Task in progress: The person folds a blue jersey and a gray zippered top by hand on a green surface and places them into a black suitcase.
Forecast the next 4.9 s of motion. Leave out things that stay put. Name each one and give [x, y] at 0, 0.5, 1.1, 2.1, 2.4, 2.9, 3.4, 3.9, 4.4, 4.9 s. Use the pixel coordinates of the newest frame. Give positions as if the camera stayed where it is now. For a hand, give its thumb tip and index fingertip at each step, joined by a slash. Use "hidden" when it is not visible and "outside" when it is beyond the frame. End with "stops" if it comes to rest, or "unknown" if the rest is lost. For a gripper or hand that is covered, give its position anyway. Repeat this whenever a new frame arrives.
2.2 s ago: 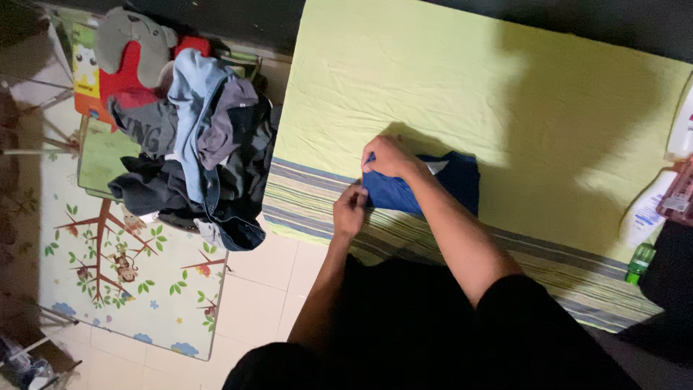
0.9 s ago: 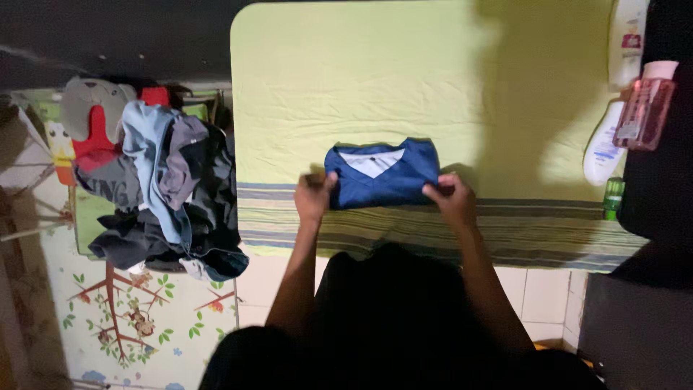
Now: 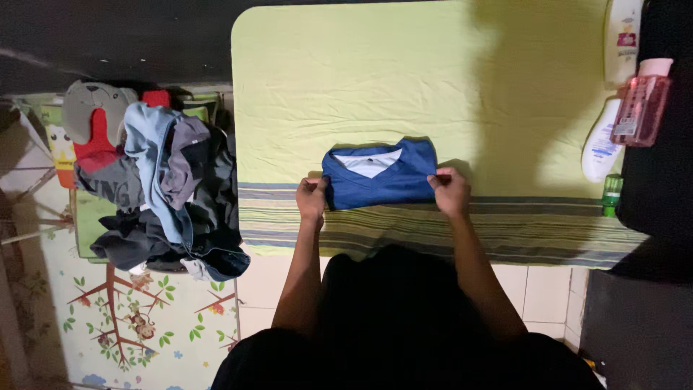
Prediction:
blue jersey with white collar: [379, 178] [383, 181] [403, 179] outside outside outside outside outside outside outside
left hand: [324, 178]/[321, 182] [334, 190]/[332, 187] [355, 175]/[350, 167] [644, 197]/[631, 176] outside outside outside/[673, 27] outside outside outside
right hand: [429, 176]/[437, 174] [427, 185]/[429, 178] [445, 175]/[448, 166] outside outside outside outside outside outside outside

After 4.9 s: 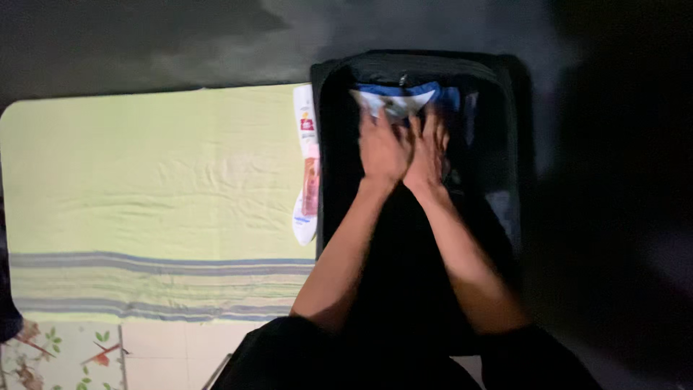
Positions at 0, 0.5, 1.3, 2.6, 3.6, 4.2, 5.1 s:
blue jersey with white collar: [403, 108] [452, 46] stops
light blue garment: outside outside outside outside outside outside [6, 248]
left hand: [400, 122]/[381, 99] [199, 318]/[188, 306] outside [20, 337]/[13, 336] outside outside outside
right hand: [399, 132]/[412, 105] [214, 310]/[204, 290] [88, 380]/[81, 371] outside outside outside outside

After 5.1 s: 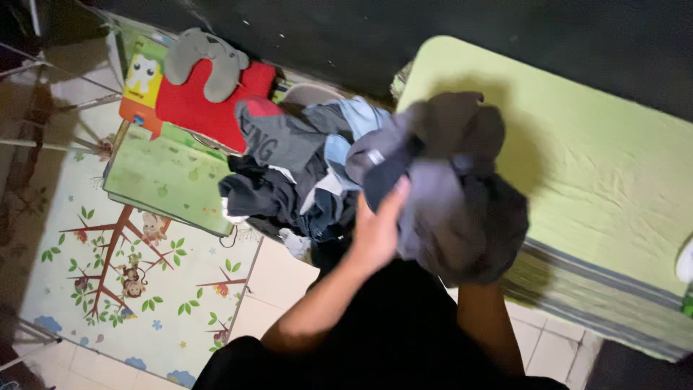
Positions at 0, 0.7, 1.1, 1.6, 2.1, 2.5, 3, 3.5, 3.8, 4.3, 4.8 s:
gray zippered garment: [446, 186] [629, 221] [650, 243] [628, 233] outside outside outside outside [672, 300] [623, 267] [581, 249]
left hand: [411, 185]/[410, 169] [563, 179]/[551, 163] [613, 233]/[601, 206] [588, 257]/[595, 233] [663, 237]/[669, 211] outside outside outside/[662, 189] outside/[642, 187] [639, 253]/[644, 239] [568, 266]/[566, 265]
right hand: [464, 211]/[469, 187] outside [654, 238]/[678, 221] [682, 239]/[686, 219] outside outside outside outside [691, 315]/outside [667, 246]/[663, 239] [620, 237]/[620, 233]

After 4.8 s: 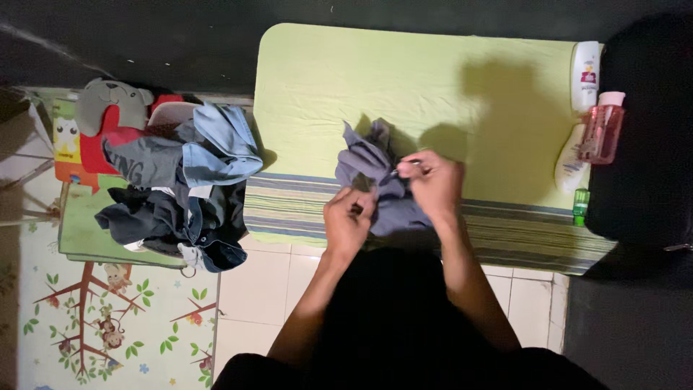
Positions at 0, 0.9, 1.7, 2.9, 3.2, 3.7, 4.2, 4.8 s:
gray zippered garment: [381, 182] [401, 187] [409, 198] [381, 188] [374, 193] [382, 195] [381, 186] [379, 192]
left hand: [372, 200]/[369, 200] [403, 184]/[404, 168] [388, 179]/[391, 169] [356, 133]/[357, 137] [334, 156]/[346, 153] [320, 158]/[317, 154] [339, 158]/[336, 144] [346, 178]/[364, 149]
right hand: [408, 161]/[408, 158] [414, 159]/[425, 155] [434, 174]/[434, 155] [393, 191]/[385, 180] [408, 171]/[394, 167] [420, 166]/[428, 144] [416, 170]/[421, 157] [394, 178]/[391, 165]

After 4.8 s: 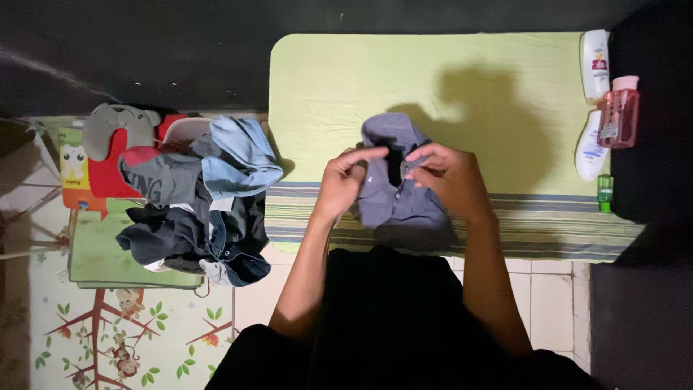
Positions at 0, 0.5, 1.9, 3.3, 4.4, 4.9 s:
gray zippered garment: [398, 186] [404, 197] [405, 198] [398, 196] [403, 188] [437, 183]
left hand: [364, 176]/[381, 146] [393, 165]/[389, 156] [384, 182]/[390, 183] [359, 156]/[359, 151] [373, 167]/[349, 124] [407, 169]/[414, 150]
right hand: [413, 171]/[409, 159] [417, 167]/[420, 159] [411, 193]/[407, 189] [409, 175]/[418, 162] [416, 168]/[428, 159] [474, 159]/[487, 130]

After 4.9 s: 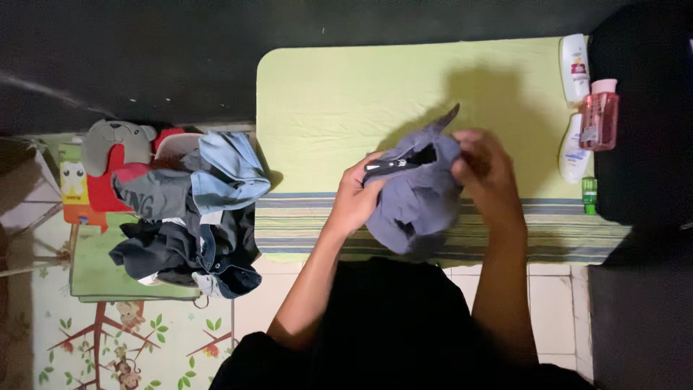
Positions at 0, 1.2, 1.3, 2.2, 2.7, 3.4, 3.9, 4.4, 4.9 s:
gray zippered garment: [414, 190] [383, 168] [373, 168] [402, 146] [415, 173] [414, 119] [405, 104] [481, 79] [428, 189]
left hand: [384, 176]/[391, 158] [344, 186]/[343, 173] [331, 184]/[333, 174] [326, 131]/[312, 107] [317, 177]/[279, 103] [332, 107]/[309, 108] [374, 127]/[354, 124] [333, 103]/[304, 84] [333, 265]/[325, 247]
right hand: [447, 166]/[460, 137] [390, 262]/[361, 242] [389, 230]/[374, 215] [476, 142]/[462, 112] [571, 179]/[582, 163] [459, 129]/[466, 108] [452, 135]/[458, 136] [589, 100]/[612, 76] [485, 243]/[491, 232]

